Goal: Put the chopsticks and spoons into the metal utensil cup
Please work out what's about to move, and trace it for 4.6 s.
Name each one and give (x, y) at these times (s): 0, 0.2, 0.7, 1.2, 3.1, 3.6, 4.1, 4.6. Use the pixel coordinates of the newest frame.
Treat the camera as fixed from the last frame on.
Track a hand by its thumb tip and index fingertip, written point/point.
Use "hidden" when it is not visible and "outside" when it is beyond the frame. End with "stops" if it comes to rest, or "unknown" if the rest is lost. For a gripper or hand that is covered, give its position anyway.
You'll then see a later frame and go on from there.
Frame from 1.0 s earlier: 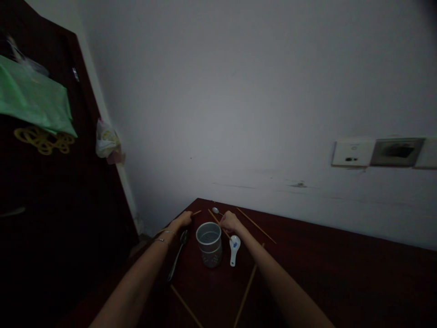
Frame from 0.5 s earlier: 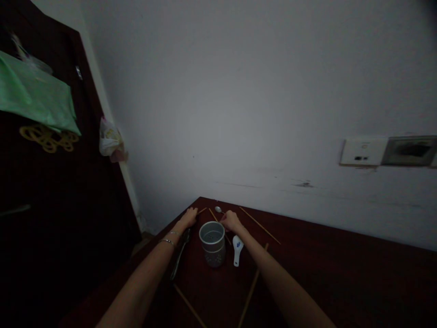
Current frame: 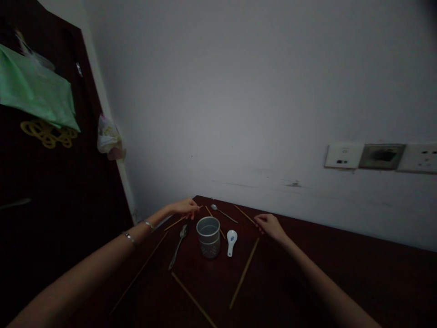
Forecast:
metal utensil cup: (209, 237) (209, 237) (210, 224) (224, 196) (227, 202) stops
large metal spoon: (178, 246) (178, 246) (178, 246) hidden (185, 244) (189, 249) (190, 249) (199, 231)
left hand: (201, 210)/(199, 214) (203, 218)/(201, 226) (205, 213)/(201, 219) (220, 192)/(221, 194) (179, 245)/(183, 246) (183, 247)/(191, 250) (189, 243)/(186, 244) (197, 230)/(197, 230)
right hand: (256, 219)/(254, 222) (277, 223)/(275, 225) (286, 229)/(282, 230) (286, 227)/(282, 230) (287, 232)/(283, 234) stops

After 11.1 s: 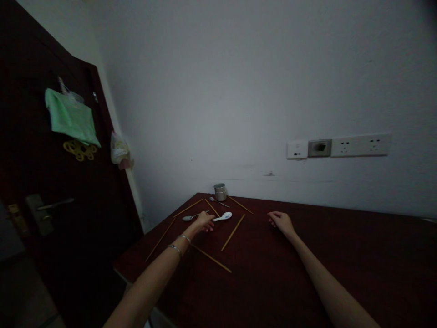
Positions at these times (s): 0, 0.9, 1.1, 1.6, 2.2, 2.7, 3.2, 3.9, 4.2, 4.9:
left hand: (214, 216)/(213, 219) (213, 216)/(215, 218) (212, 215)/(213, 217) (209, 203)/(211, 203) (274, 228)/(277, 233) (276, 236)/(274, 233) (275, 238)/(273, 236) (273, 240)/(273, 234) (273, 240)/(272, 232) (265, 231)/(269, 227)
right hand: (269, 214)/(267, 216) (269, 214)/(267, 216) (269, 214)/(267, 216) (269, 213)/(267, 215) (286, 219)/(290, 211) (323, 244)/(329, 239) (341, 257)/(341, 254) (344, 259)/(342, 252) (344, 260)/(341, 252) (318, 251)/(311, 242)

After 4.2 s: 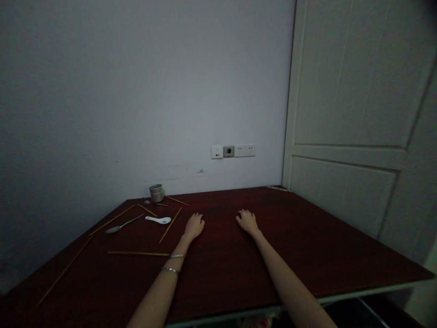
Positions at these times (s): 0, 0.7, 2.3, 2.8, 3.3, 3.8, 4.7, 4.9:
wooden chopstick: (66, 271) (66, 271) (87, 220) (190, 200) (206, 214) (205, 217) (206, 221) (206, 221)
wooden chopstick: (141, 253) (141, 253) (150, 235) (209, 204) (213, 211) (210, 217) (207, 220) (208, 221)
left hand: (202, 220)/(202, 216) (197, 215)/(200, 212) (96, 204)/(95, 207) (191, 188)/(192, 189) (205, 201)/(204, 202) (204, 205)/(204, 205) (207, 208)/(206, 208) (208, 208)/(207, 209)
right hand: (238, 217)/(238, 213) (226, 216)/(224, 212) (157, 236)/(157, 238) (209, 201)/(208, 202) (212, 208)/(212, 208) (208, 214)/(208, 215) (206, 217)/(206, 218) (207, 217)/(206, 218)

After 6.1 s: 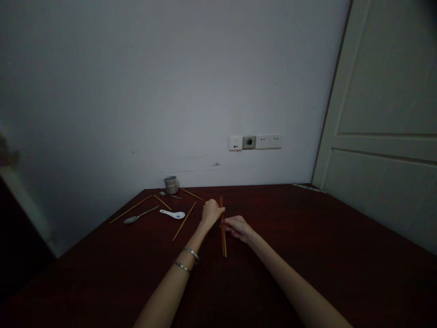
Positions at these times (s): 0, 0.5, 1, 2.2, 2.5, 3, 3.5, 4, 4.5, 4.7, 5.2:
wooden chopstick: (222, 227) (219, 233) (215, 242) stops
wooden chopstick: (224, 227) (221, 232) (217, 242) stops
wooden chopstick: (184, 220) (184, 220) (184, 220) (184, 220) (184, 220) (183, 221) (183, 220) (183, 221) (191, 206) (199, 204) (221, 207)
wooden chopstick: (192, 194) (192, 194) (192, 194) (192, 194) (192, 194) (192, 194) (190, 190) (192, 191) (216, 180) (223, 185) (232, 200)
left hand: (224, 209)/(220, 212) (219, 215)/(217, 215) (218, 222)/(216, 221) (215, 204)/(212, 206) (197, 197)/(196, 200) (193, 210)/(191, 206) (193, 210)/(192, 206) (194, 210)/(193, 207) (196, 195)/(196, 200) (202, 192)/(203, 196) (222, 194)/(221, 197)
right hand: (222, 221)/(223, 224) (219, 224)/(220, 230) (228, 219)/(227, 223) (220, 209)/(220, 212) (212, 198)/(212, 201) (200, 192)/(199, 192) (193, 196)/(194, 195) (194, 194)/(194, 193) (220, 184)/(218, 187) (227, 189)/(225, 190) (232, 206)/(231, 205)

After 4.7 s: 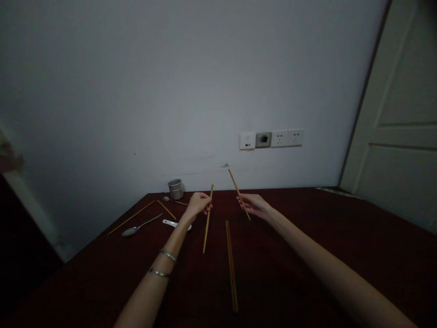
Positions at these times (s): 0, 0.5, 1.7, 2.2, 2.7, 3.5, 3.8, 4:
wooden chopstick: (208, 219) (235, 224) (241, 229) (240, 231) (239, 230) (237, 239) (237, 245) (238, 253)
wooden chopstick: (240, 195) (251, 219) (247, 230) (244, 232) (242, 231) (240, 243) (240, 248) (242, 257)
left hand: (211, 199)/(212, 204) (235, 202)/(234, 206) (239, 207)/(238, 211) (239, 208)/(239, 211) (238, 207)/(237, 209) (237, 213)/(236, 215) (240, 218)/(237, 221) (236, 216)/(234, 222)
right hand: (240, 196)/(238, 197) (249, 219)/(247, 216) (242, 230)/(244, 226) (241, 231)/(242, 229) (239, 221)/(241, 222) (235, 227)/(237, 230) (236, 232)/(238, 236) (237, 239)/(241, 244)

